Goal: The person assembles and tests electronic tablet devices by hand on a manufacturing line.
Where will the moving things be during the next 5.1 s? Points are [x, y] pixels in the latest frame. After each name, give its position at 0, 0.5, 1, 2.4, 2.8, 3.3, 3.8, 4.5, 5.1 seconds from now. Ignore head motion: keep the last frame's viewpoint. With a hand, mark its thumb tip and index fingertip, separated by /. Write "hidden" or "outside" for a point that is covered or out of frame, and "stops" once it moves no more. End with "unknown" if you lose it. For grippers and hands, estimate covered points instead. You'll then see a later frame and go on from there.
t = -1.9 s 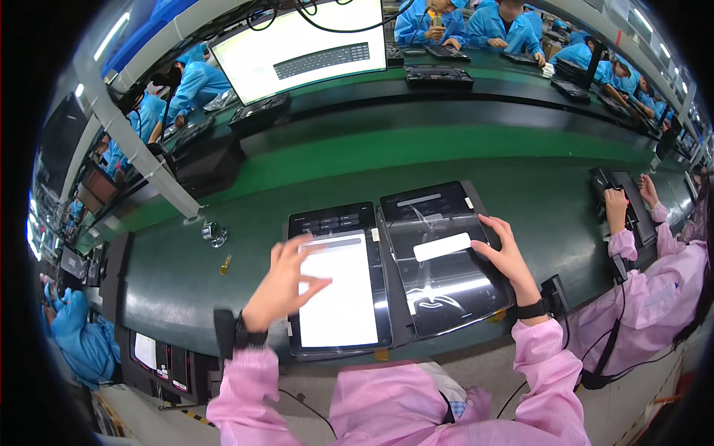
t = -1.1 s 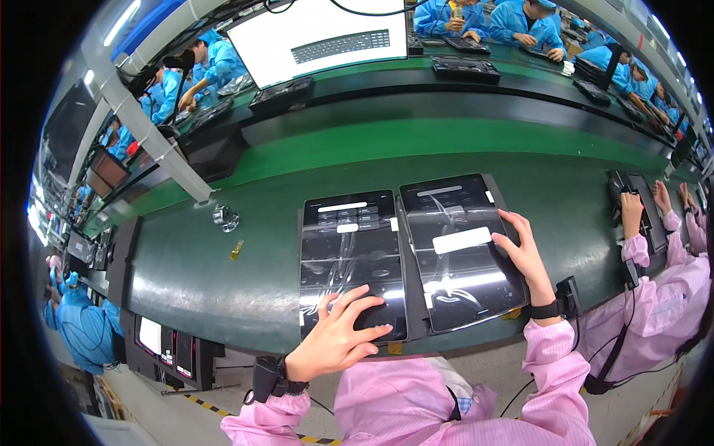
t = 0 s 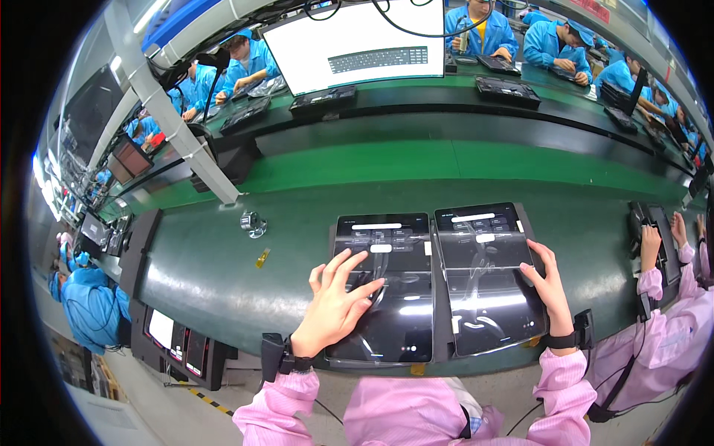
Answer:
foam tray with two tablets: [437, 285] [437, 285] [437, 285] [444, 282] [433, 281] [433, 288] [436, 286] [431, 281] [431, 200]
small yellow and black tool: [533, 341] [533, 341] [535, 339] [451, 390] [439, 383] [441, 383] [456, 383] [423, 403] [525, 325]
left hand: [371, 301]/[381, 284] [395, 304]/[403, 287] [486, 364]/[497, 323] [434, 337]/[435, 305] [438, 333]/[438, 300] [435, 335]/[436, 304] [437, 335]/[439, 303] [438, 336]/[441, 303] [455, 272]/[466, 232]
right hand: [522, 269]/[530, 243] [525, 272]/[532, 246] [544, 341]/[537, 350] [431, 380]/[439, 373] [425, 368]/[426, 365] [426, 369]/[424, 367] [442, 367]/[438, 364] [435, 408]/[429, 412] [521, 332]/[508, 338]

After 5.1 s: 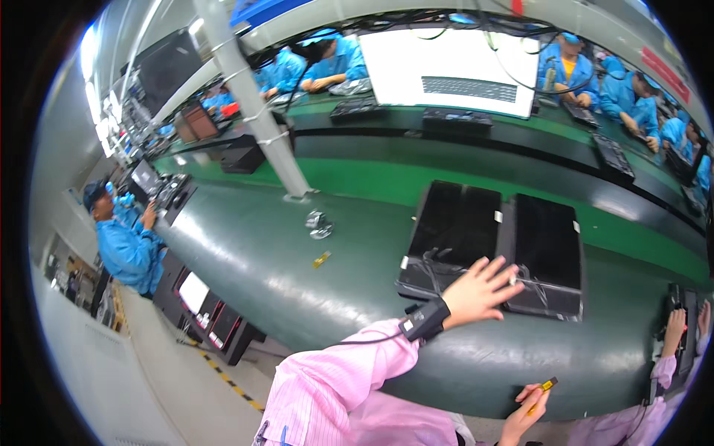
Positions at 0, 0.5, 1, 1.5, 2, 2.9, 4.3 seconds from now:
foam tray with two tablets: [500, 249] [490, 181] [363, 159] stops
small yellow and black tool: [548, 385] [535, 384] [543, 380] [544, 379] [546, 381] [478, 259] hidden
left hand: [499, 318]/[521, 283] [496, 208]/[501, 183] [352, 207]/[343, 186] [327, 230]/[309, 203] [326, 228]/[315, 213] [450, 254]/[447, 236] [487, 279]/[489, 270]
right hand: [541, 389]/[528, 391] [529, 388]/[520, 389] [536, 385]/[527, 383] [535, 385]/[527, 383] [538, 386]/[529, 386] [478, 262]/[467, 265] [497, 264]/[482, 279]

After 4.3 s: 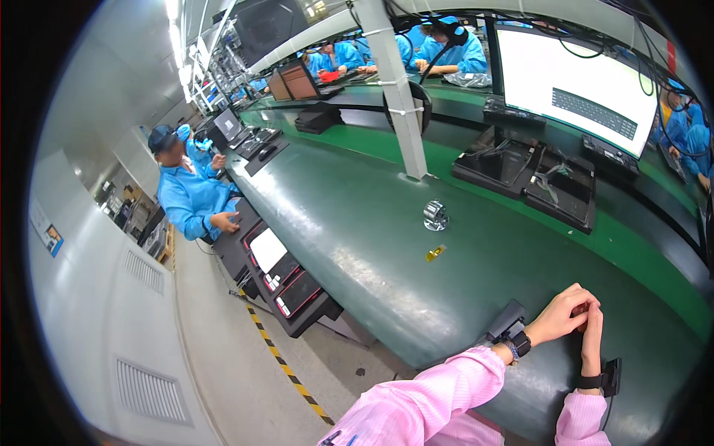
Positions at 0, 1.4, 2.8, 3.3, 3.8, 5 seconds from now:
small yellow and black tool: hidden hidden [577, 289] [599, 280] hidden outside
left hand: [589, 312]/[593, 304] [584, 293]/[584, 289] [434, 285]/[437, 270] [225, 301]/[229, 302] [242, 302]/[245, 305] unknown
right hand: [597, 300]/[578, 310] [585, 298]/[577, 303] [580, 294]/[575, 293] [600, 284]/[596, 277] [550, 259]/[550, 264] outside

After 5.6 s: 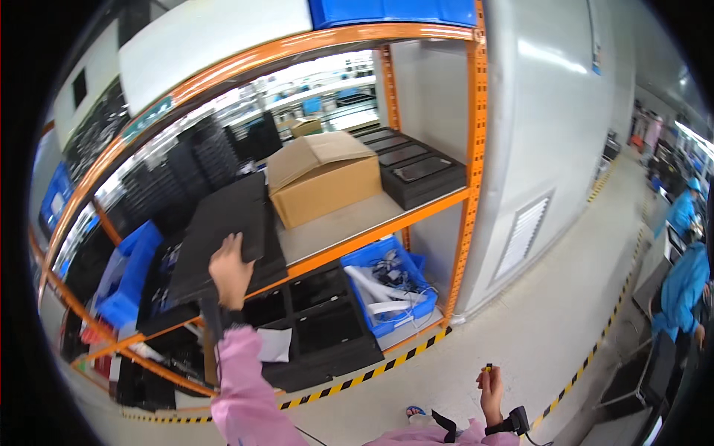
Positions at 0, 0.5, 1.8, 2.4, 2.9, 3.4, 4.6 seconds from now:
small yellow and black tool: [489, 368] [454, 415] [271, 229] [244, 274] outside hidden hidden
black foam sheet: [221, 232] [206, 243] [197, 245] [160, 240] outside hidden hidden
left hand: [249, 260]/[238, 234] [244, 289]/[235, 250] [186, 259]/[192, 255] [161, 290]/[160, 271] [281, 416]/[322, 401] unknown
right hand: [486, 373]/[483, 373] [452, 418]/[450, 418] [266, 233]/[269, 233] [240, 276]/[241, 279] outside unknown

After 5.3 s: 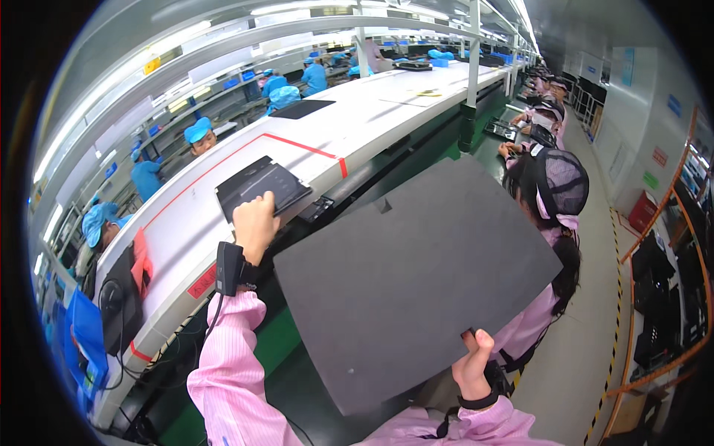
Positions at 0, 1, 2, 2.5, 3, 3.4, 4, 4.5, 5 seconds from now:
small yellow and black tool: hidden [255, 240] [576, 424] [626, 374] [660, 344] [667, 315] [664, 316] [665, 318] [671, 328]
black foam sheet: [413, 279] [198, 205] hidden hidden hidden hidden hidden hidden hidden
flat black device: [262, 190] [175, 219] hidden hidden hidden hidden hidden hidden hidden
left hand: [280, 213]/[267, 208] [185, 227]/[182, 221] [616, 378]/[618, 380] [649, 321]/[649, 323] [656, 287]/[653, 286] [646, 285]/[638, 285] [649, 283]/[644, 282] [654, 288]/[647, 286] [656, 291]/[650, 288]
right hand: [481, 332]/[459, 315] [242, 215]/[244, 239] [575, 422]/[571, 419] [625, 373]/[623, 372] [659, 341]/[656, 342] [666, 314]/[664, 315] [664, 315]/[663, 317] [665, 317]/[664, 320] [669, 327]/[668, 328]

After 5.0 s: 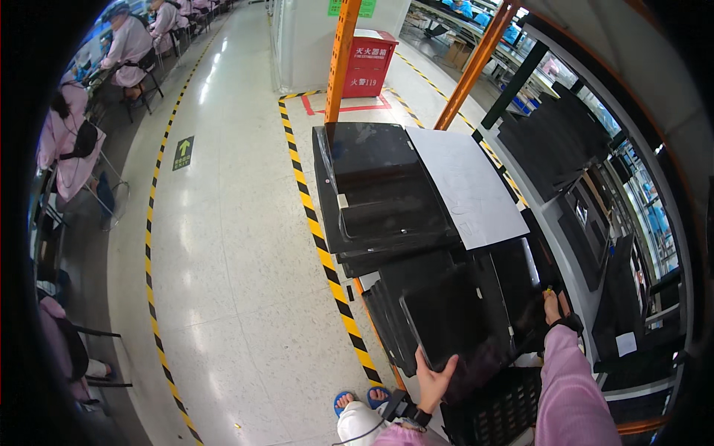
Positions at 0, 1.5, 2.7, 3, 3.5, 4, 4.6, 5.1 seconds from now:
foam tray with two dark tablets: [480, 312] [447, 361] hidden hidden hidden hidden hidden hidden
left hand: [456, 357]/[428, 342] [394, 411]/[374, 394] unknown
right hand: [543, 293]/[540, 294] [537, 322]/[528, 324] unknown

